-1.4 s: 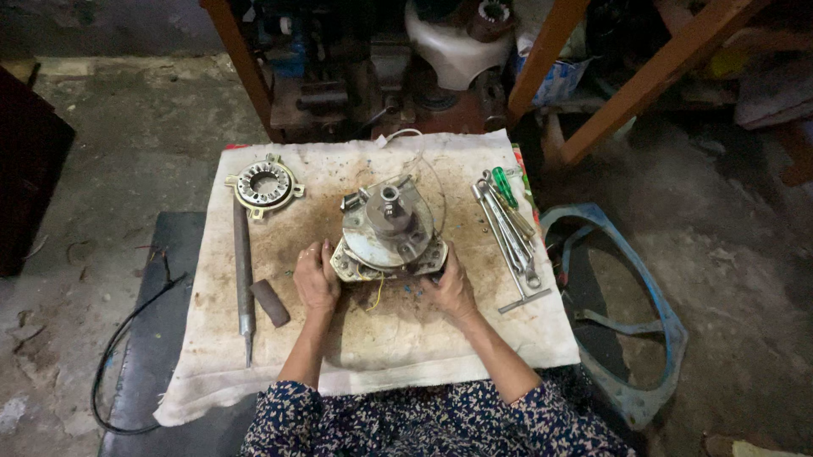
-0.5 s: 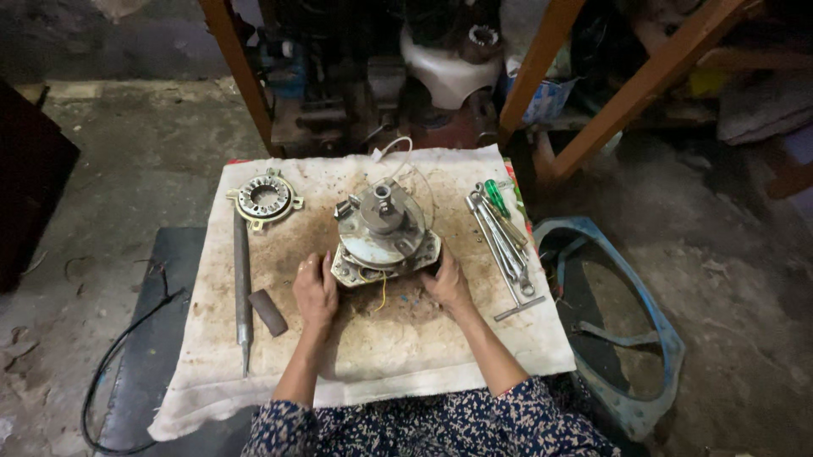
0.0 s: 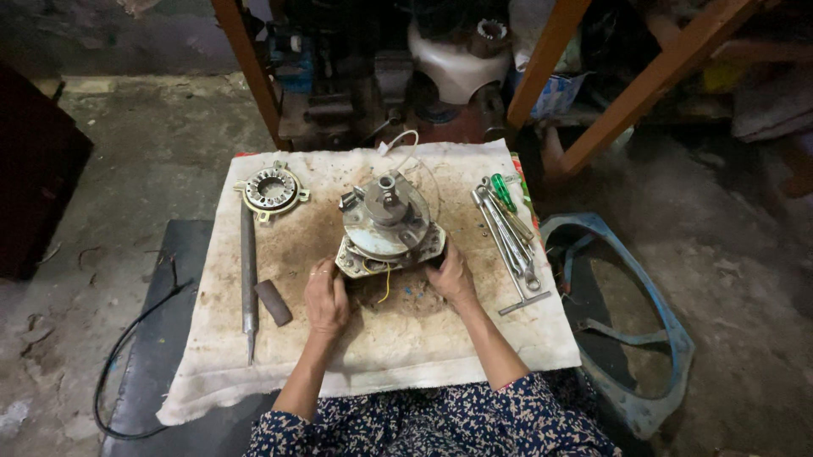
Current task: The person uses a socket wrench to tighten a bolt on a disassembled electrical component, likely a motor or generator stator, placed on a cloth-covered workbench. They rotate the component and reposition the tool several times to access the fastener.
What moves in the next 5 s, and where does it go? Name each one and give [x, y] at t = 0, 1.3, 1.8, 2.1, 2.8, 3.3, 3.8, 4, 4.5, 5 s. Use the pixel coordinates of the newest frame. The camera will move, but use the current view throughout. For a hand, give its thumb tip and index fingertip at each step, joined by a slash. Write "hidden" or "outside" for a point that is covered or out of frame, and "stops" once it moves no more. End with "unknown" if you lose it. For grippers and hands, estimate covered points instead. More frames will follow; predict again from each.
long chrome socket wrench: [508, 239] [508, 239] [508, 239] [503, 232] [489, 248] [476, 268] [467, 268] stops
left hand: [336, 275]/[335, 257] [362, 270]/[353, 253] stops
right hand: [427, 263]/[435, 231] [423, 268]/[428, 236] [458, 264]/[456, 248] [501, 231]/[516, 213] [481, 257]/[488, 245] [457, 280]/[470, 266] [503, 245]/[512, 234] [502, 236]/[509, 226] [501, 241]/[506, 238] [498, 237]/[502, 237]

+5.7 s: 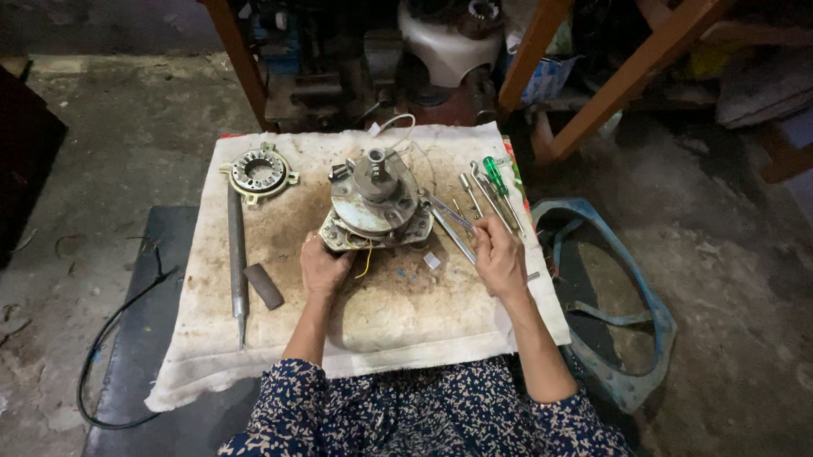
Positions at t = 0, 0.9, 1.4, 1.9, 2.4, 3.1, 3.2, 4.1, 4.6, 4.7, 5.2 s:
silver offset ring spanner: [462, 222] [440, 231] [434, 242] [434, 249] [430, 262] [429, 264] [429, 262] [411, 192] [410, 198] stops
left hand: [353, 249]/[342, 236] [353, 249]/[342, 236] [352, 251]/[342, 234] [353, 249]/[341, 233] [354, 249]/[341, 237] [353, 250]/[340, 235] [352, 251]/[339, 233] [369, 208]/[349, 146] [394, 198]/[366, 148] stops
right hand: [480, 229]/[478, 228] [451, 238]/[456, 231] [447, 246]/[454, 240] [444, 250]/[450, 245] [436, 262]/[442, 262] [429, 270]/[438, 268] [432, 265]/[439, 261] [413, 191]/[420, 186] stops

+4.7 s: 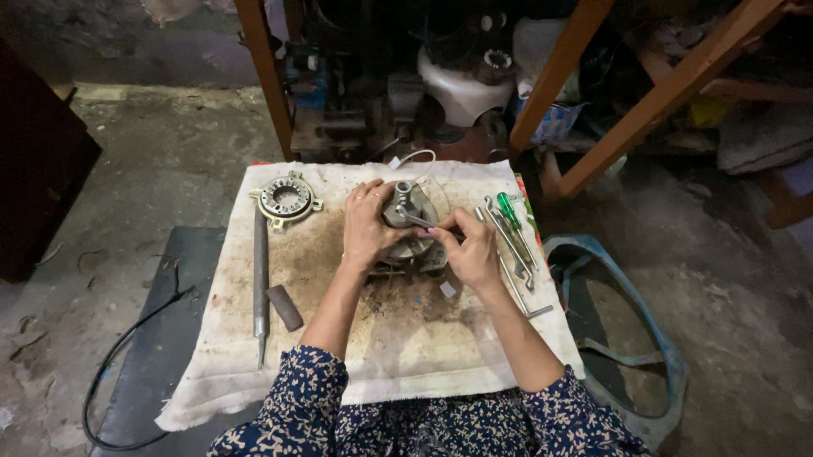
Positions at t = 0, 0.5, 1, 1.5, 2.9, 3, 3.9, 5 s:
silver offset ring spanner: [443, 234] [442, 232] [449, 222] [454, 216] [450, 234] [448, 234] [434, 241] [456, 228]
right hand: [436, 227]/[445, 227] [434, 227]/[444, 226] [441, 219]/[447, 215] [434, 216]/[446, 215] [433, 221]/[435, 220] [426, 222]/[431, 225] [412, 216]/[424, 219] [418, 220]/[438, 217]

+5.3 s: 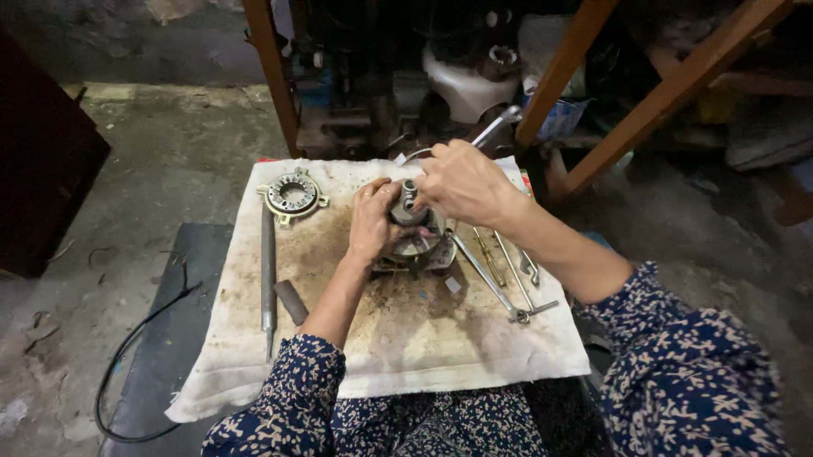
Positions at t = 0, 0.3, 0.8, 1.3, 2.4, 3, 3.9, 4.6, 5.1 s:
silver offset ring spanner: [467, 152] [490, 191] [453, 234] [449, 239] [482, 187] [494, 179] [472, 288] stops
left hand: [426, 234]/[402, 183] [424, 234]/[402, 183] [418, 230]/[400, 181] [419, 227]/[401, 181] [424, 233]/[405, 186] [425, 231]/[401, 181] [419, 204]/[408, 204] [432, 205]/[411, 209] [421, 199]/[410, 205]
right hand: [425, 203]/[439, 194] [447, 188]/[457, 180] [428, 218]/[427, 218] [423, 219]/[429, 221] [437, 202]/[443, 198] [470, 165]/[476, 159] [452, 210]/[445, 207] stops

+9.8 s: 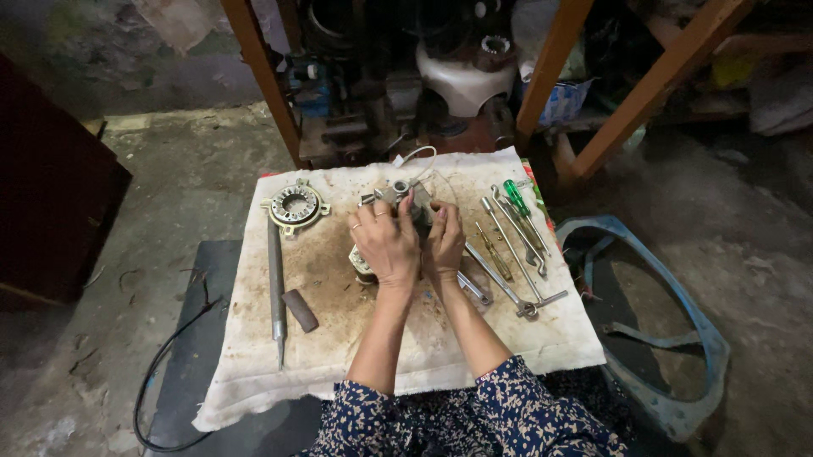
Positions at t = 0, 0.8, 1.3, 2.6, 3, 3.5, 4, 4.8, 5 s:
left hand: [404, 200]/[388, 208] [407, 202]/[393, 202] [398, 195]/[403, 211] [346, 255]/[344, 255] stops
right hand: [443, 210]/[436, 205] [442, 210]/[434, 204] [441, 211]/[435, 205] [395, 204]/[408, 216] [497, 217]/[510, 209] [517, 239]/[530, 239] [508, 230]/[514, 226] [357, 298]/[366, 264] [456, 235]/[470, 218]

